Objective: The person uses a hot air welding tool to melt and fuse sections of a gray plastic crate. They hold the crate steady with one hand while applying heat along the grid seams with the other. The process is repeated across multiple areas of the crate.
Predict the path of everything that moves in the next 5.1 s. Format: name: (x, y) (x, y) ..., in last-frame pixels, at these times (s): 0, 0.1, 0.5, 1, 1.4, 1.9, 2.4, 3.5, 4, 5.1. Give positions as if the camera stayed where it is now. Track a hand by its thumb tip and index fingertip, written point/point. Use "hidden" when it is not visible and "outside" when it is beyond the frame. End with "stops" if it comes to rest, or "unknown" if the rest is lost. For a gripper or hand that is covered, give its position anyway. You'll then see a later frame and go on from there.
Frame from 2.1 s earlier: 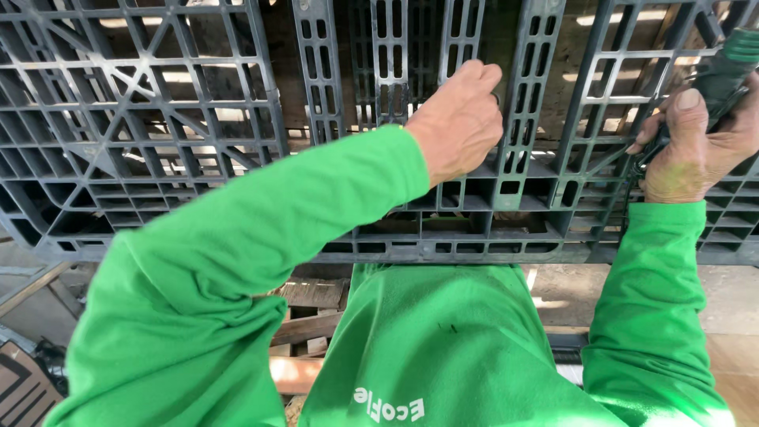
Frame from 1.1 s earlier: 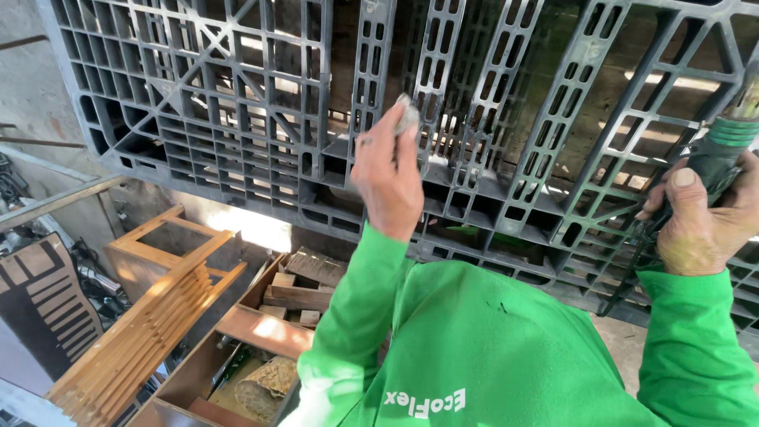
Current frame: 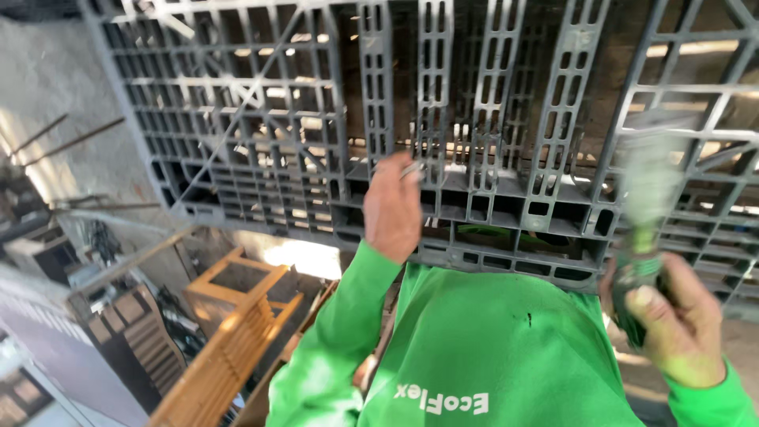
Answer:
green-handled plastic welding iron: (643, 235) (579, 257) (535, 255) (522, 236) (525, 226) (533, 233) (583, 205) (564, 204) (581, 230) (597, 153)
crumpled gray rag: (410, 173) (400, 201) (438, 185) (434, 182) (433, 184) (437, 186) (439, 179) (424, 180) stops
left hand: (409, 173)/(407, 159) (400, 191)/(402, 177) (442, 166)/(440, 124) (441, 168)/(443, 111) (439, 167)/(438, 110) (444, 171)/(443, 114) (444, 168)/(445, 128) (436, 170)/(434, 147) (433, 172)/(430, 152) (426, 177)/(419, 159)
right hand: (632, 290)/(621, 263) (592, 316)/(589, 266) (561, 314)/(554, 271) (553, 287)/(535, 254) (557, 270)/(534, 242) (547, 289)/(547, 244) (597, 273)/(611, 206) (588, 268)/(586, 203) (601, 298)/(610, 235) (667, 202)/(646, 156)

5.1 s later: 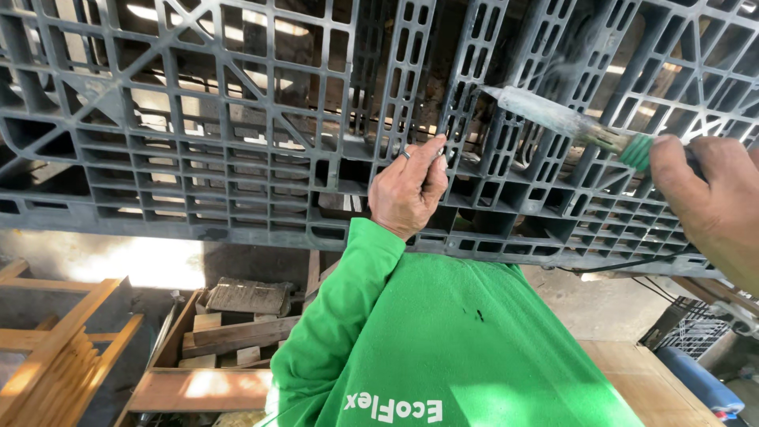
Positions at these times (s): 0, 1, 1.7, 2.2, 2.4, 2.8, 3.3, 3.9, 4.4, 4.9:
green-handled plastic welding iron: (611, 140) (616, 123) (631, 159) (641, 151) (621, 167) (577, 178) (576, 176) (618, 176) (621, 145) (603, 122)
crumpled gray rag: (436, 161) (441, 160) (441, 162) (445, 159) (446, 158) (451, 158) (452, 161) (450, 153) hidden hidden
left hand: (443, 159)/(442, 137) (447, 158)/(445, 136) (450, 155)/(447, 134) (452, 156)/(450, 135) (452, 157)/(451, 136) (457, 158)/(457, 136) (459, 158)/(457, 137) (459, 153)/(454, 130) (455, 121)/(453, 83) (446, 118)/(443, 87)
right hand: (673, 181)/(662, 143) (690, 161)/(639, 143) (725, 198)/(671, 172) (713, 197)/(678, 147) (673, 234)/(664, 177) (627, 228)/(603, 185) (630, 226)/(603, 181) (676, 237)/(659, 179) (694, 192)/(648, 168) (650, 141)/(671, 154)

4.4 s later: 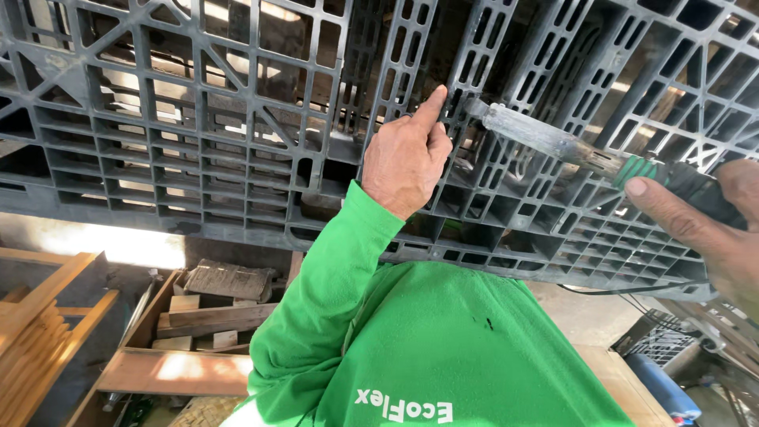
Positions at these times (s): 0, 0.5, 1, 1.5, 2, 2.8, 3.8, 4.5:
green-handled plastic welding iron: (608, 164) (593, 139) (598, 139) (557, 209) (538, 181) (532, 190) (547, 178) (550, 185)
crumpled gray rag: hidden hidden hidden (379, 121) (382, 131) (385, 141) hidden hidden
left hand: (443, 125)/(443, 86) (433, 122)/(432, 89) (431, 121)/(427, 86) (398, 116)/(390, 79) (394, 152)/(351, 100) (400, 158)/(369, 118) (422, 131)/(395, 86) (431, 70)/(394, 69)
right hand: (674, 218)/(633, 190) (636, 164)/(656, 178) (643, 181)/(654, 166) (599, 272)/(587, 216) (580, 237)/(563, 195) (574, 245)/(556, 202) (560, 245)/(539, 207) (562, 251)/(544, 214)

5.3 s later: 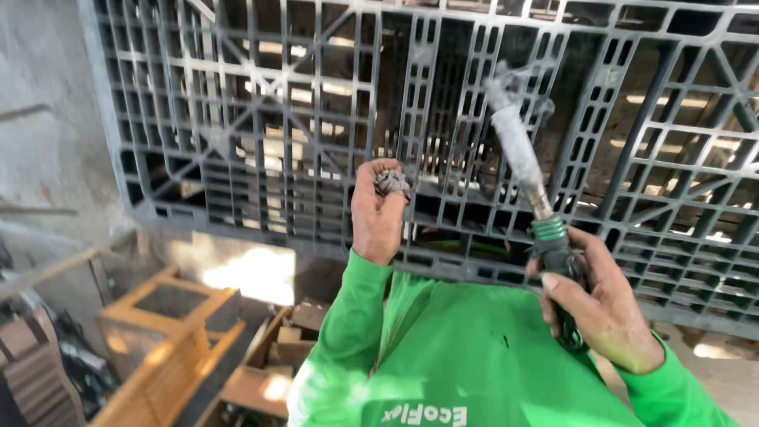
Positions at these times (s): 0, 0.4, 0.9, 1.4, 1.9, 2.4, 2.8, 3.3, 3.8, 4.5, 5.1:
green-handled plastic welding iron: (542, 206) (515, 211) (510, 185) (513, 180) (526, 184) (519, 185) (523, 189) (515, 188) (467, 184) (437, 178) (451, 188)
crumpled gray rag: (391, 184) (419, 106) (424, 98) (428, 100) hidden hidden hidden hidden hidden hidden hidden
left hand: (399, 182)/(395, 155) (427, 104)/(424, 69) (435, 101)/(427, 60) (439, 103)/(437, 62) (450, 101)/(445, 69) (447, 99)/(442, 66) (446, 101)/(442, 70) (417, 120)/(414, 93) (373, 125)/(369, 101) (361, 119)/(357, 96) (365, 113)/(361, 91)
right hand: (548, 273)/(550, 226) (525, 294)/(525, 232) (517, 273)/(523, 207) (521, 266)/(528, 204) (534, 269)/(539, 197) (518, 265)/(530, 198) (527, 276)/(537, 204) (545, 279)/(539, 201) (499, 264)/(489, 189) (468, 256)/(464, 190) (462, 265)/(475, 200)

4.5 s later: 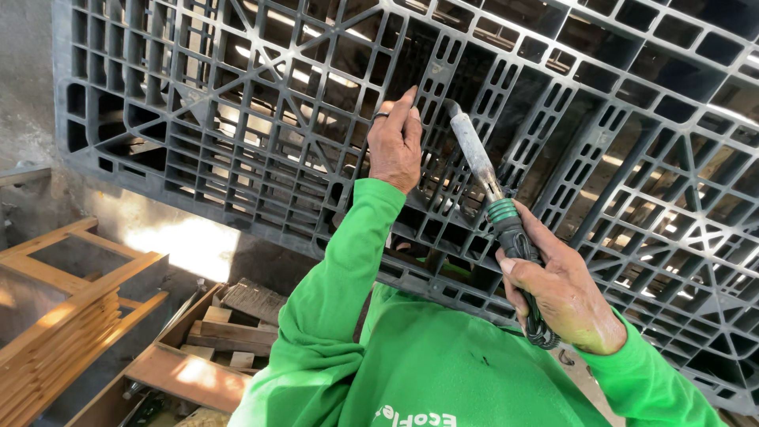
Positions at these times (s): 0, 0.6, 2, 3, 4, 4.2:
green-handled plastic welding iron: (493, 191) (507, 203) (505, 196) (503, 195) (519, 199) (519, 199)
right hand: (514, 271)/(512, 208) (510, 279)/(520, 220) (523, 271)/(518, 209) (525, 264)/(515, 219) (529, 236)/(551, 206) (524, 236)/(548, 208)

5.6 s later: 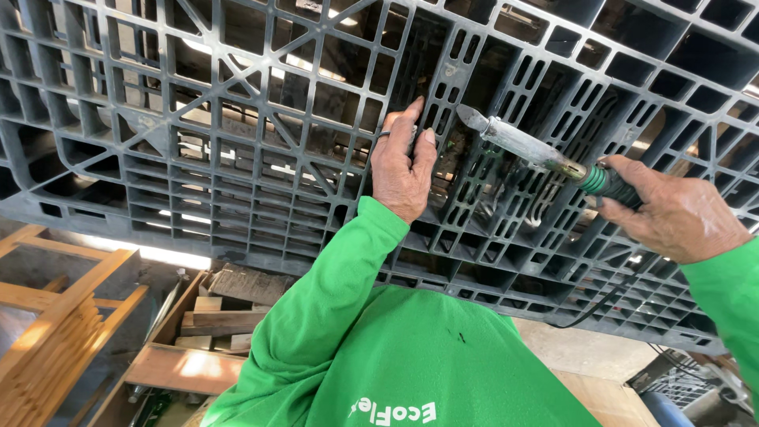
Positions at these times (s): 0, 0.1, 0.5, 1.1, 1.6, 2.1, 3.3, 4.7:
green-handled plastic welding iron: (574, 170) (575, 168) (586, 159) (591, 173) (590, 227) (587, 237) (588, 196) (566, 200)
crumpled gray rag: hidden hidden (411, 142) (464, 116) (550, 46) (556, 68) hidden outside
left hand: (429, 133)/(422, 102) (429, 134)/(422, 103) (416, 159)/(412, 109) (462, 128)/(465, 92) (543, 52)/(558, 42) (552, 64)/(554, 60) outside outside
right hand: (602, 209)/(613, 164) (606, 205)/(615, 158) (618, 195)/(623, 148) (611, 220)/(604, 186) (593, 280)/(590, 245) (589, 286)/(590, 249) (601, 250)/(605, 193) (598, 237)/(551, 208)

